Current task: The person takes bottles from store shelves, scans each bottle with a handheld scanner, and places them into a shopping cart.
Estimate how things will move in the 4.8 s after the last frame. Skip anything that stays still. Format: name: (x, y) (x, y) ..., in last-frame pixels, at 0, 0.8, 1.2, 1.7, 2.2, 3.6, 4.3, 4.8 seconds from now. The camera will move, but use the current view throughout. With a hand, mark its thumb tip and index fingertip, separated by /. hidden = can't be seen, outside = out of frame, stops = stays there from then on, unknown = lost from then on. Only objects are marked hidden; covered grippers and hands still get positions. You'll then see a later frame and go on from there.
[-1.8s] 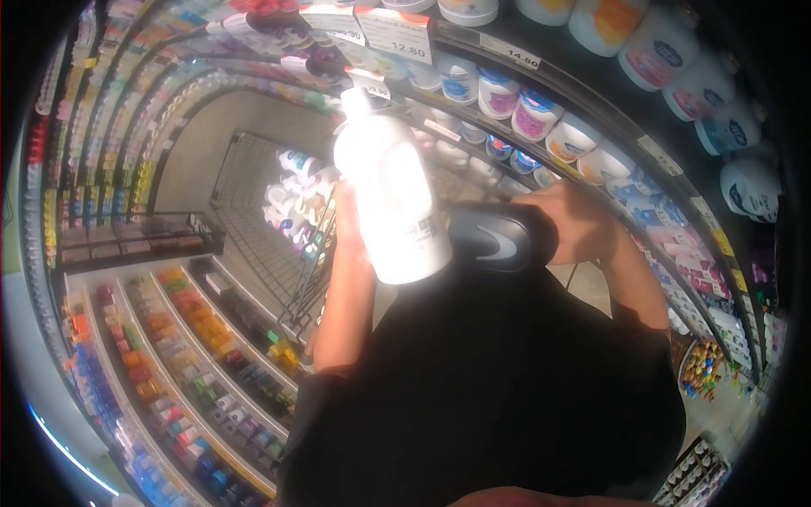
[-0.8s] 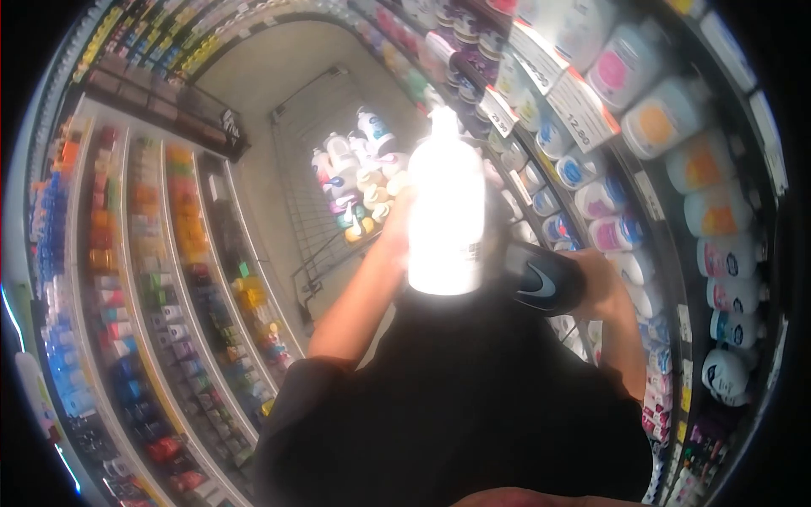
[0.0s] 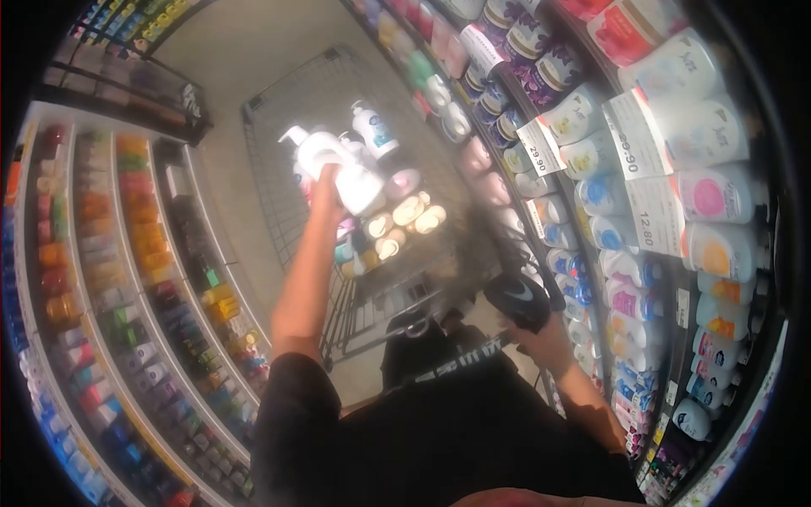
black handheld barcode scanner: (518, 302) (526, 288) (522, 281) (526, 280) (693, 345) (678, 434) (616, 404) (603, 416)
white pump bottle with yellow-orange label: (340, 171) (363, 154) stops
white pump bottle with orange circle label: (720, 252) (720, 252) (720, 252) (720, 252) (720, 252) (714, 305) (551, 366) (556, 370)
left hand: (336, 164)/(342, 159) (371, 147)/(358, 156) (355, 151)/(344, 154) (464, 184)/(460, 161) (695, 312)/(710, 269) (711, 331)/(718, 292) (544, 356)/(581, 322) (542, 371)/(582, 320)
right hand: (511, 324)/(508, 311) (513, 305)/(506, 290) (511, 303)/(504, 286) (517, 311)/(515, 302) (678, 355)/(693, 331) (663, 439)/(703, 416) (619, 417)/(626, 392) (607, 429)/(612, 405)

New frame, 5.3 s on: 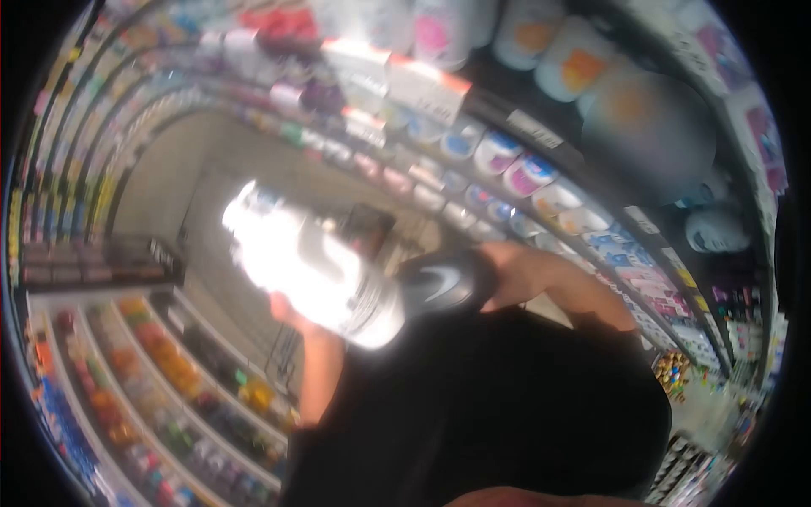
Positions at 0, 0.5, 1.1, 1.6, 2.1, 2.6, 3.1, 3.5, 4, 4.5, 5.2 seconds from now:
black handheld barcode scanner: (444, 283) (455, 287) (470, 291) (477, 281) (414, 285) (244, 233) (233, 224) (246, 220) (225, 230) (236, 158) (455, 132)
white pump bottle with orange circle label: (322, 271) (342, 269) (362, 267) (333, 280) (248, 318) (223, 284) (221, 245) (231, 238) (218, 236) (235, 220) (235, 220)
wire shopping cart: (256, 269) (256, 269) (256, 269) (256, 269) (256, 269) (256, 269) (256, 269) (256, 269) (256, 269) (256, 269) (255, 237)
left hand: (266, 292)/(298, 230) (281, 286)/(317, 224) (290, 283)/(333, 214) (306, 289)/(349, 222) (252, 319)/(287, 267) (224, 283)/(247, 260) (226, 229)/(235, 240) (241, 226)/(243, 236) (243, 230)/(239, 243) (232, 247)/(234, 246) (354, 266)/(342, 243)
right hand: (478, 306)/(459, 286) (487, 314)/(474, 295) (504, 318)/(474, 283) (502, 310)/(464, 269) (439, 308)/(400, 282) (252, 261)/(251, 249) (236, 235)/(244, 232) (250, 231)/(255, 230) (231, 242)/(231, 237) (235, 189)/(238, 181) (441, 172)/(439, 155)

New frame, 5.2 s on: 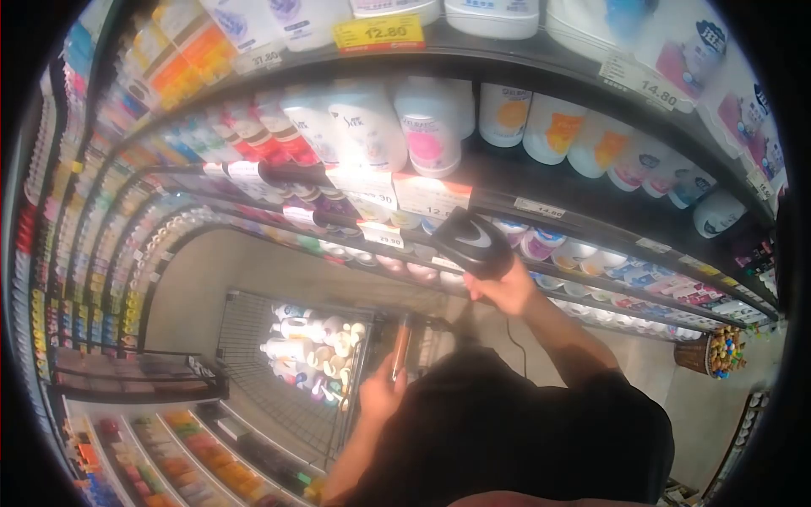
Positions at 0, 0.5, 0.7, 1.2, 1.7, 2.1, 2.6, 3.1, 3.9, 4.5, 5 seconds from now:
black handheld barcode scanner: (473, 245) (526, 239) (536, 238) (525, 235) (522, 239) (533, 223) (453, 126) (457, 146) (490, 392) (482, 343) (477, 347)
white pump bottle with pink circle label: (428, 127) (428, 127) (428, 127) (428, 127) (428, 127) (428, 127) (421, 128) (436, 111) (398, 262) (376, 340) (371, 344)
wire shopping cart: (307, 363) (298, 359) (292, 352) (276, 337) (260, 314) stops
left hand: (406, 373)/(390, 354) (380, 369)/(365, 350) (367, 363)/(353, 350) (336, 345)/(322, 338) (307, 315)/(294, 315) (307, 313)/(288, 305) (428, 156)/(394, 128) (451, 139)/(422, 119) (358, 278)/(370, 236) (331, 337)/(351, 300) (337, 356)/(339, 309)
right hand: (469, 285)/(464, 270) (517, 273)/(515, 261) (525, 268)/(525, 257) (516, 264)/(515, 255) (509, 264)/(501, 249) (508, 249)/(508, 232) (451, 161)/(448, 137) (462, 193)/(462, 132) (510, 406)/(442, 366) (509, 370)/(496, 363) (503, 372)/(488, 366)

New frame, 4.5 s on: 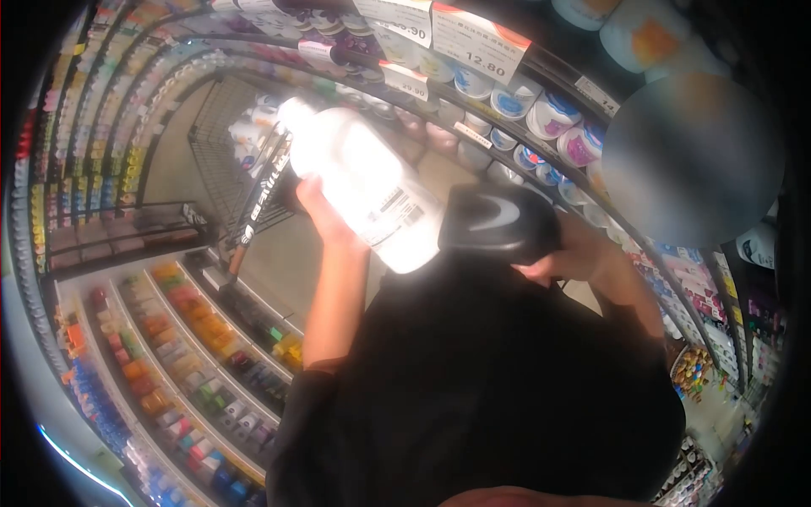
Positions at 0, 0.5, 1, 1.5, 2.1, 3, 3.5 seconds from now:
black handheld barcode scanner: (501, 224) (493, 227) (492, 225) (481, 229) (493, 225) (408, 191) (220, 130)
white pump bottle with pink circle label: (366, 186) (357, 188) (358, 192) (346, 202) (361, 192) (299, 198) (209, 174)
left hand: (310, 172)/(347, 132) (308, 196)/(328, 138) (313, 204)/(333, 149) (297, 218)/(317, 160) (317, 200)/(335, 158) (258, 210)/(278, 174) (181, 181)/(199, 159)
right hand: (525, 273)/(510, 257) (516, 273)/(500, 258) (513, 271)/(492, 246) (507, 270)/(477, 239) (512, 266)/(503, 256) (426, 230)/(409, 207) (219, 156)/(224, 146)

